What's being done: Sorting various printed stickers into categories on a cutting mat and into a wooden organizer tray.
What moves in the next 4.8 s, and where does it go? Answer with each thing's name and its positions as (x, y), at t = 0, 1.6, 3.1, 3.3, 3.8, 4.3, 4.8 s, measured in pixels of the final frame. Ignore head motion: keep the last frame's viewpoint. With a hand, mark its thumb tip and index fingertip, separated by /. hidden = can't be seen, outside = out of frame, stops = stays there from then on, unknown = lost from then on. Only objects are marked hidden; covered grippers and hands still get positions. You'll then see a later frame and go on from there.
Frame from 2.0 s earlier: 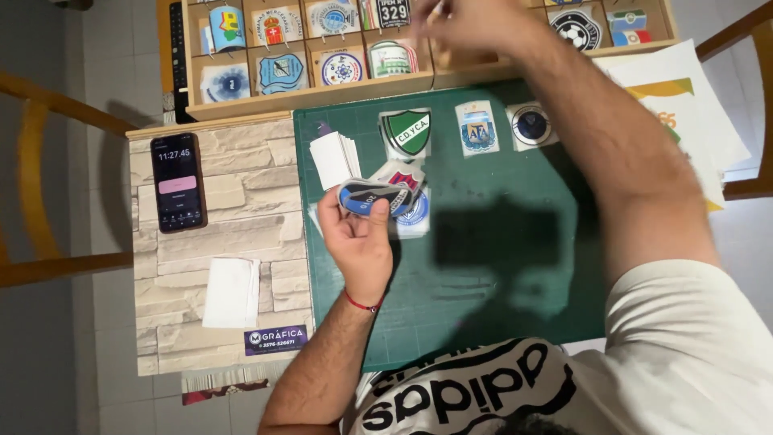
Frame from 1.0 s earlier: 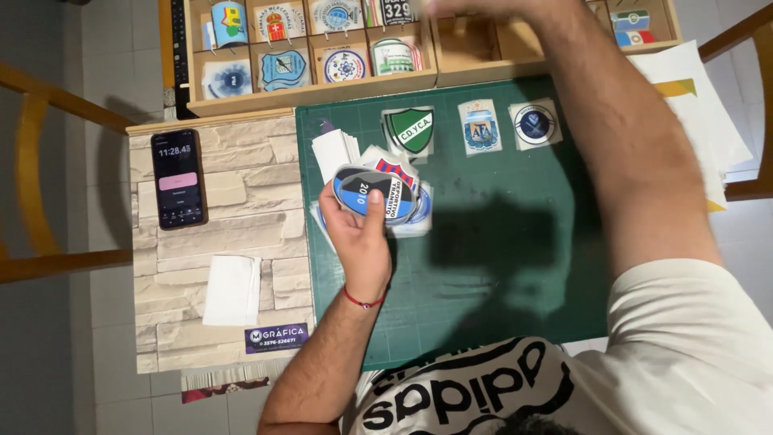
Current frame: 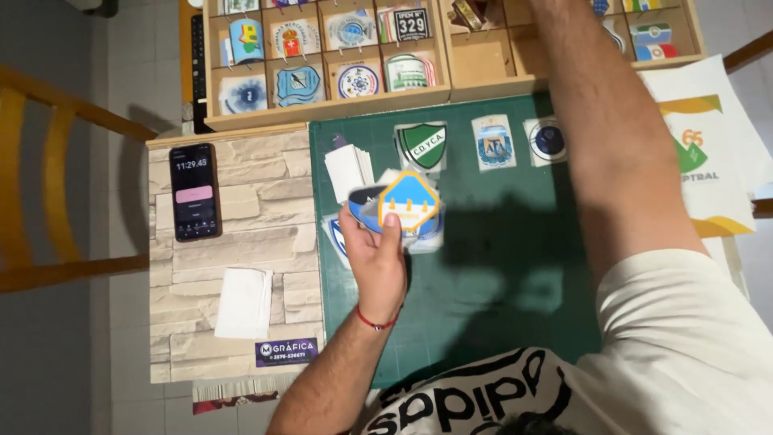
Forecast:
stack of assorted stickers: (396, 208) (410, 207) (467, 286) (463, 282) (453, 302) (450, 317) (454, 332)
orange and blue shield sticker: (408, 203) (422, 204) (473, 309) (470, 301) (458, 318) (459, 329) (474, 335)
left hand: (394, 213)/(364, 193) (403, 211)/(376, 183) (461, 299)/(458, 263) (458, 295)/(446, 250) (452, 305)/(432, 271) (451, 323)/(428, 285) (456, 341)/(435, 293)

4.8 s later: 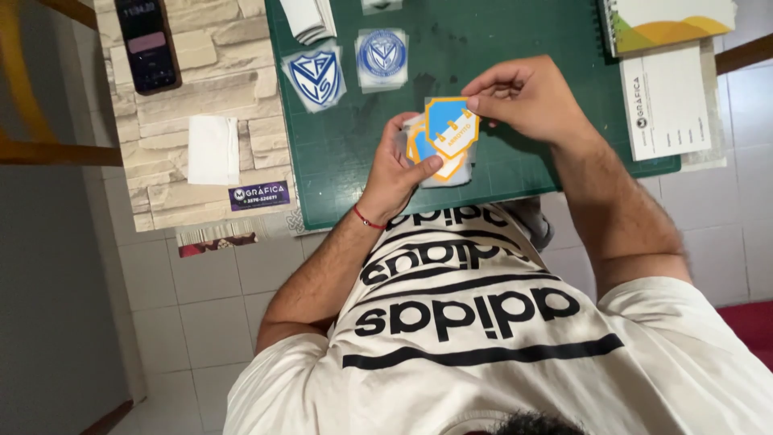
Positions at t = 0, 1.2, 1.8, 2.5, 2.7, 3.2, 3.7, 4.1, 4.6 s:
stack of assorted stickers: (437, 155) (440, 144) (429, 131) (431, 133) (430, 130) (431, 138) stops
orange and blue shield sticker: (452, 127) (445, 45) (448, 40) (448, 40) (448, 40) (448, 40) (448, 40) hidden hidden
orange and blue shield sticker: hidden (442, 140) (431, 127) (436, 123) (440, 114) (447, 95) (467, 36) (449, 47) (445, 44)
left hand: (438, 159)/(418, 118) (444, 154)/(421, 115) (437, 136)/(402, 102) (438, 139)/(404, 102) (439, 140)/(404, 101) (440, 142)/(405, 102) (444, 147)/(415, 108) stops
right hand: (467, 99)/(466, 92) (459, 19)/(461, 9) (447, 128)/(451, 103) (445, 100)/(440, 86) (448, 90)/(442, 79) (456, 70)/(450, 61) (480, 8)/(477, 2) (460, 21)/(464, 13) (458, 24)/(464, 12)

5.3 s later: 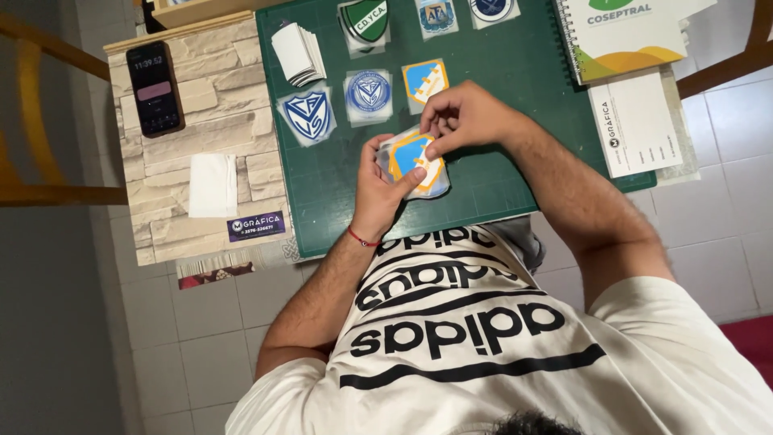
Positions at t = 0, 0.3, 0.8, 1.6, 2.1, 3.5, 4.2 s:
orange and blue shield sticker: (415, 162) (418, 160) (423, 152) (434, 113) (427, 80) stops
orange and blue shield sticker: hidden hidden hidden (417, 164) (420, 161) (418, 156) (431, 110)
right hand: (428, 155)/(425, 133) (426, 144)/(427, 131) (431, 130)/(425, 114) (447, 99)/(442, 80) (437, 63)/(439, 45) (426, 148)/(424, 128) (435, 91)/(441, 80)

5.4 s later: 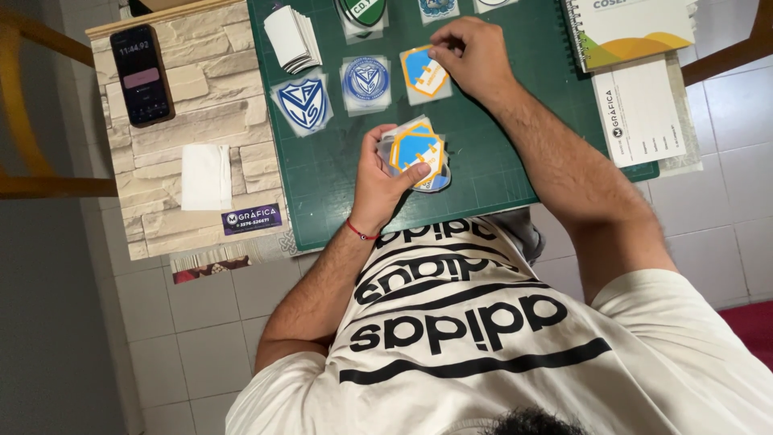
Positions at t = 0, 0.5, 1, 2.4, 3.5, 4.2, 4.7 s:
orange and blue shield sticker: (418, 155) (418, 155) (414, 152) (418, 134) (429, 67) stops
left hand: (427, 168)/(397, 132) (427, 167)/(396, 131) (424, 165)/(392, 132) (413, 144)/(389, 122) (414, 150)/(393, 129) stops
right hand: (429, 49)/(433, 42) (428, 49)/(434, 33) (435, 150)/(432, 130) (434, 124)/(421, 100) (439, 52)/(440, 28) (434, 56)/(435, 36) (432, 159)/(414, 118)

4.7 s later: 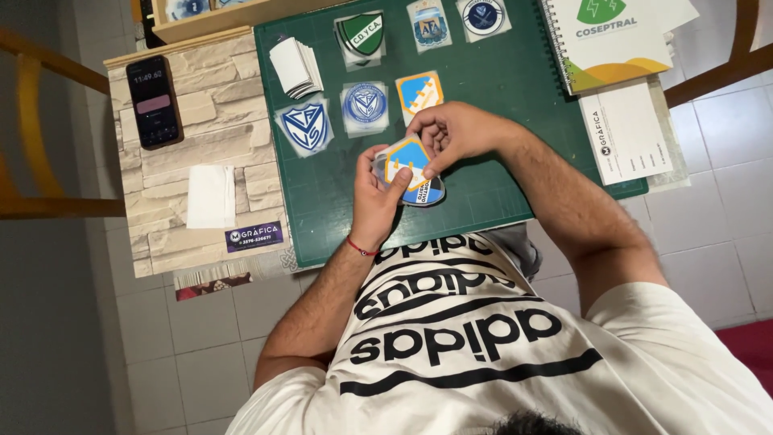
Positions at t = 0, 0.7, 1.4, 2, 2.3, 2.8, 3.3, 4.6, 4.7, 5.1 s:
stack of assorted stickers: (409, 173) (410, 174) (412, 172) (408, 171) (393, 163) (410, 165) stops
orange and blue shield sticker: (407, 162) (418, 110) (422, 91) (419, 97) stops
oval Deportivo Transito sticker: hidden (412, 183) (413, 182) (408, 179) (394, 171) (417, 160) (411, 154) (476, 85) stops
left hand: (409, 169)/(386, 149) (423, 181)/(391, 150) (424, 182)/(392, 151) (418, 177)/(386, 151) (404, 171)/(368, 154) (412, 173)/(403, 156) (417, 177)/(402, 156) stops
right hand: (428, 177)/(411, 139) (432, 110)/(415, 83) (429, 74)/(431, 55) (421, 100)/(424, 93) (419, 186)/(407, 162) (422, 159)/(410, 139) (416, 145)/(415, 127) (479, 65)/(476, 46) (479, 64)/(476, 46) (476, 67)/(475, 52)

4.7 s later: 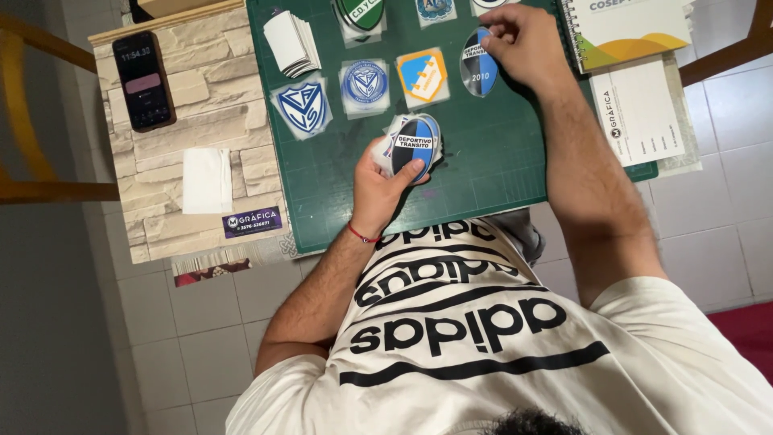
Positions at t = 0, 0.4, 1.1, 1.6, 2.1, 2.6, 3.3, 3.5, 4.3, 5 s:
oval Deportivo Transito sticker: (413, 149) (413, 149) (412, 146) (413, 147) (419, 140) (471, 63) stops
right hand: (484, 39)/(481, 19) (481, 42)/(480, 26) (449, 75)/(451, 65) (418, 141)/(429, 121) (430, 121)/(429, 115) (478, 34)/(473, 29) (470, 40)/(474, 27) (470, 41)/(475, 30) (475, 28)/(475, 25) (420, 144)/(432, 123)

